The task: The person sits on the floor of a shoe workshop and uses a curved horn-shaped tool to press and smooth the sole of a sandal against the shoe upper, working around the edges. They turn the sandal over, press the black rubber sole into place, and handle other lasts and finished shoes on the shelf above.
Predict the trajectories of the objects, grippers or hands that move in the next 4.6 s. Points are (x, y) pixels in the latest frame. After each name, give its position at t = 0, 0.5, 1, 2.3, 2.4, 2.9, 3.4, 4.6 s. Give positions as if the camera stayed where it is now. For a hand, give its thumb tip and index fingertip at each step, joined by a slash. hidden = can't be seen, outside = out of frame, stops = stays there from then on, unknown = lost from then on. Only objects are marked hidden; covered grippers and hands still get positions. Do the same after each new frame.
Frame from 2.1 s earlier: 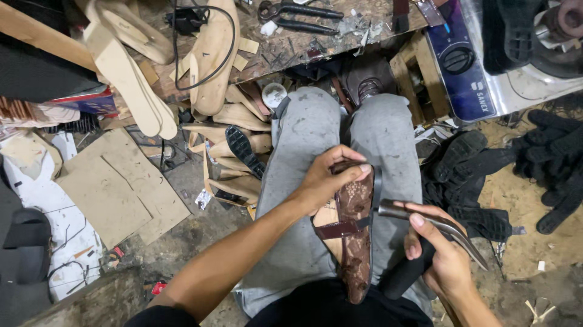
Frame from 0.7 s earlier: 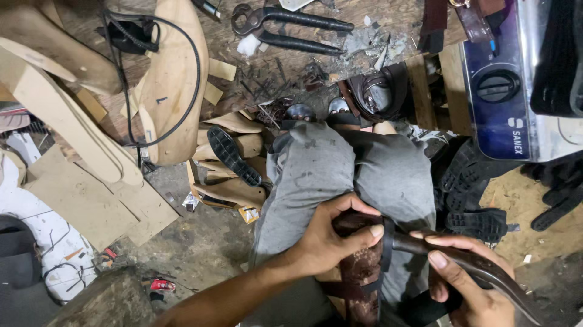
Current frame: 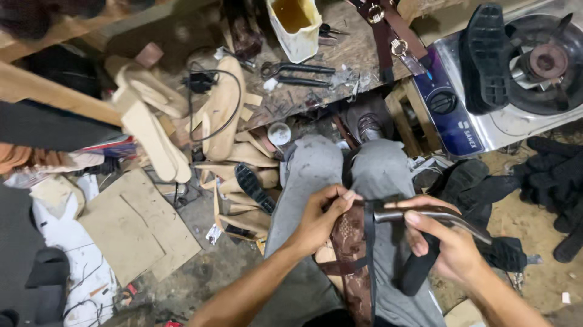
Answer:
brown patterned buckle shoe with black sole: (351, 254) (366, 215) (363, 225) (354, 249) (353, 246) (356, 240) (360, 245) (359, 245)
curved cobbler's hammer with black handle: (428, 227) (439, 256) (446, 265) (452, 313) (449, 316) (444, 313) (449, 304) (431, 263)
left hand: (354, 196)/(360, 200) (368, 196)/(361, 202) (367, 229)/(357, 226) (350, 258)/(358, 246) (352, 259)/(356, 245) (354, 262)/(345, 238) (362, 271)/(343, 242) (361, 268)/(342, 241)
right hand: (412, 216)/(399, 204) (438, 249)/(427, 228) (442, 267)/(430, 246) (443, 302)/(425, 290) (435, 305)/(418, 291) (417, 301)/(412, 289) (416, 294)/(412, 280) (408, 257)/(406, 248)

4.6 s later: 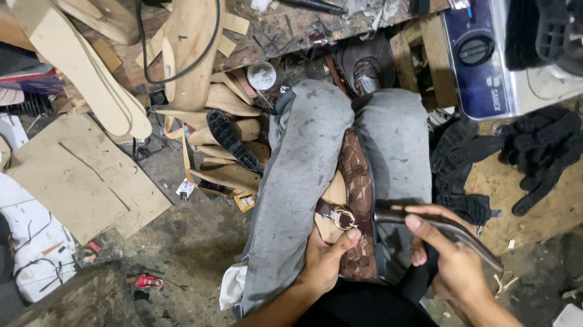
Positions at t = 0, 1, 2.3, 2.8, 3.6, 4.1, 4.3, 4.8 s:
brown patterned buckle shoe with black sole: (352, 207) (356, 218) (364, 210) (347, 219) (350, 207) (358, 212) (359, 216) (358, 218)
curved cobbler's hammer with black handle: (433, 232) (448, 181) (459, 213) (438, 264) (429, 276) (441, 230) (447, 218) (449, 168)
left hand: (354, 232)/(332, 201) (361, 244)/(339, 215) (363, 256)/(340, 200) (348, 243)/(342, 218) (356, 238)/(344, 213) (365, 244)/(352, 219) (364, 247)/(350, 223) (367, 249)/(339, 215)
right hand: (410, 224)/(406, 214) (402, 183)/(400, 167) (460, 197)/(440, 186) (420, 254)/(416, 238) (398, 258)/(402, 246) (418, 217)/(416, 208) (418, 208)/(417, 200) (405, 174)/(404, 162)

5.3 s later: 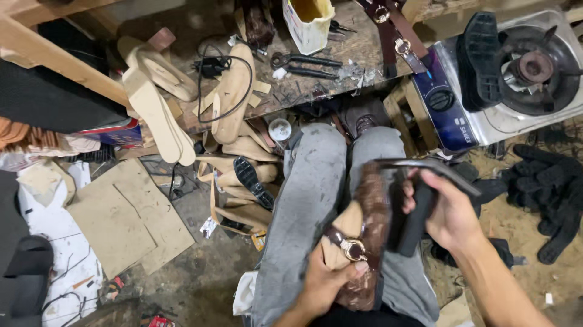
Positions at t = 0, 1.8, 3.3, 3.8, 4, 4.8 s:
brown patterned buckle shoe with black sole: (363, 236) (358, 156) (355, 157) (344, 157) (345, 156) (347, 153)
curved cobbler's hammer with black handle: (424, 182) (379, 181) (362, 179) (457, 218) (441, 200) (367, 183)
left hand: (366, 263)/(353, 225) (293, 135)/(303, 136) (282, 142)/(299, 135) (276, 149)/(290, 141) stops
right hand: (424, 173)/(414, 174) (372, 199)/(380, 190) (355, 207)/(362, 191) (420, 218)/(419, 213) (414, 201)/(417, 197) (368, 206)/(374, 197)

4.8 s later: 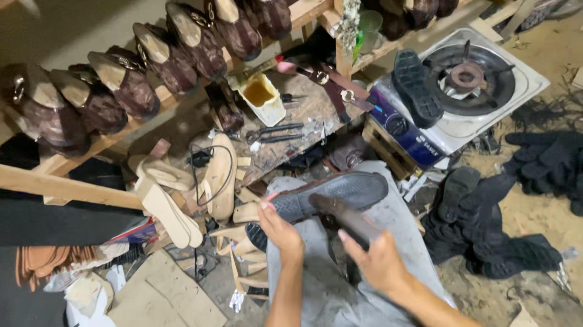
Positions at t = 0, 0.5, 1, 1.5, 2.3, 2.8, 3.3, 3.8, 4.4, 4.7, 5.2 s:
brown patterned buckle shoe with black sole: (328, 196) (328, 199) (330, 191) (334, 188) (335, 190) (333, 191) (337, 192) (333, 206) (332, 224) (332, 227) (340, 266)
curved cobbler's hammer with black handle: (348, 220) (438, 197) (465, 228) (334, 214) (323, 230) (304, 214) (362, 240) outside stops
left hand: (265, 208)/(277, 199) (264, 208)/(276, 200) (265, 187)/(279, 187) (272, 187)/(283, 183) (268, 191)/(284, 182) (263, 193)/(283, 183) (266, 190)/(287, 181) (255, 206)/(274, 201) (256, 217)/(288, 206) (256, 221)/(286, 210) (324, 280)/(341, 252)
right hand: (352, 242)/(355, 231) (418, 226)/(419, 226) (418, 236)/(415, 234) (346, 230)/(349, 216) (334, 237)/(337, 229) (320, 228)/(324, 222) (338, 230)/(339, 216) (431, 297)/(428, 282) (366, 249)/(366, 202) (367, 249)/(362, 208) (370, 257)/(375, 212)

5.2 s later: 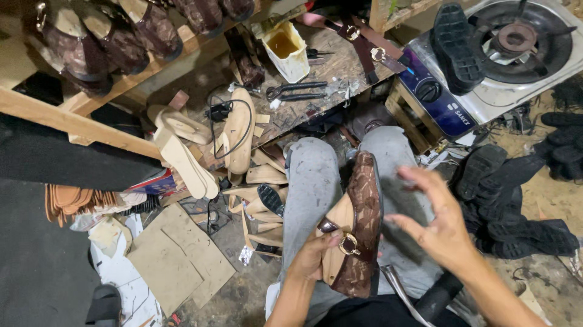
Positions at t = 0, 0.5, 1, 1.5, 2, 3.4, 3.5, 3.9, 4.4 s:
brown patterned buckle shoe with black sole: (355, 227) (356, 224) (366, 206) (395, 207) (395, 206) (389, 154) (369, 130) (205, 91) outside
left hand: (339, 238)/(357, 214) (336, 228)/(354, 217) (338, 227)/(330, 189) (353, 227)/(349, 193) (353, 227)/(354, 195) (371, 213)/(339, 167) (372, 212)/(344, 171) (224, 147)/(199, 132) outside
right hand: (389, 218)/(401, 173) (384, 230)/(383, 204) (375, 248)/(388, 195) (417, 222)/(388, 212) (417, 219)/(392, 211) (393, 205)/(410, 146) (385, 199)/(400, 131) (351, 178)/(360, 130) (354, 178)/(350, 147)

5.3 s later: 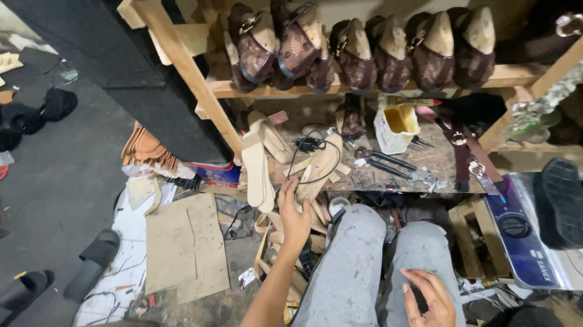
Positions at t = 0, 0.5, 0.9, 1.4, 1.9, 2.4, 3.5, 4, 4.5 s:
black power cord with plug: (312, 153) (312, 153) (315, 151) (312, 139) stops
brown patterned buckle shoe on wooden last: (352, 118) (352, 118) (352, 118) (352, 118) (352, 118) (352, 118) (352, 131) (331, 130) (337, 195)
left hand: (306, 194)/(296, 177) (311, 204)/(294, 187) (314, 185)/(311, 170) (301, 139)/(289, 114) (320, 177)/(309, 162) (321, 180)/(308, 161) (374, 77)/(361, 83) (337, 86)/(358, 100) (339, 181)/(365, 175)
right hand: (408, 285)/(407, 271) (425, 296)/(423, 283) (433, 298)/(430, 286) (429, 299)/(425, 287) (430, 304)/(426, 292) (429, 303)/(426, 290) (414, 303)/(406, 294) (410, 294)/(403, 286) (425, 300)/(423, 289)

